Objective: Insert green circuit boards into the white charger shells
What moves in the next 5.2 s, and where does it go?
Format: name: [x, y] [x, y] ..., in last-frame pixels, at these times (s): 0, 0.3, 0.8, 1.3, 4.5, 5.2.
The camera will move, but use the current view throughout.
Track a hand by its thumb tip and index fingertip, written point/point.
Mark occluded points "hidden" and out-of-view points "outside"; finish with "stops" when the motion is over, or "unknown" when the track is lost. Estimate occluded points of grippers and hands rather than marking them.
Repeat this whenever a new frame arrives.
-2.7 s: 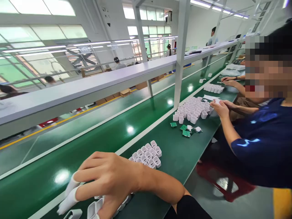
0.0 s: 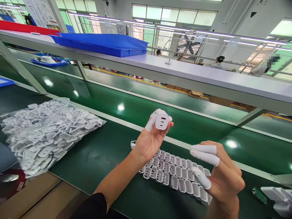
white charger shell: [161, 120] [161, 119] [161, 120] [164, 122] hidden [176, 143]
green circuit board: hidden hidden hidden hidden [209, 157] [189, 152]
left hand: [154, 116]/[161, 111] [155, 115]/[160, 110] [155, 116]/[160, 110] [162, 117]/[161, 114] unknown
right hand: [194, 162]/[193, 156] [194, 162]/[193, 155] [191, 160]/[191, 154] [191, 160]/[192, 153] [200, 170]/[216, 150] [184, 162]/[201, 147]

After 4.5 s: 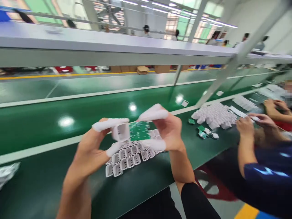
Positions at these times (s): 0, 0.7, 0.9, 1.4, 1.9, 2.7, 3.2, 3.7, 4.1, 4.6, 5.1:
white charger shell: hidden [117, 133] [118, 134] [118, 134] [119, 133] [123, 131] [128, 126] [127, 125] [128, 126] [125, 125] [152, 113]
green circuit board: [140, 131] [126, 136] [128, 137] [126, 136] [124, 135] hidden hidden hidden hidden hidden hidden
right hand: [138, 147]/[141, 121] [130, 147]/[129, 127] [132, 144]/[128, 126] [131, 144]/[126, 128] [129, 142]/[120, 125] [127, 142]/[125, 122] [126, 125]/[128, 118] [127, 122]/[128, 118] [125, 123]/[127, 120] [123, 122]/[122, 119] [150, 118]/[148, 105]

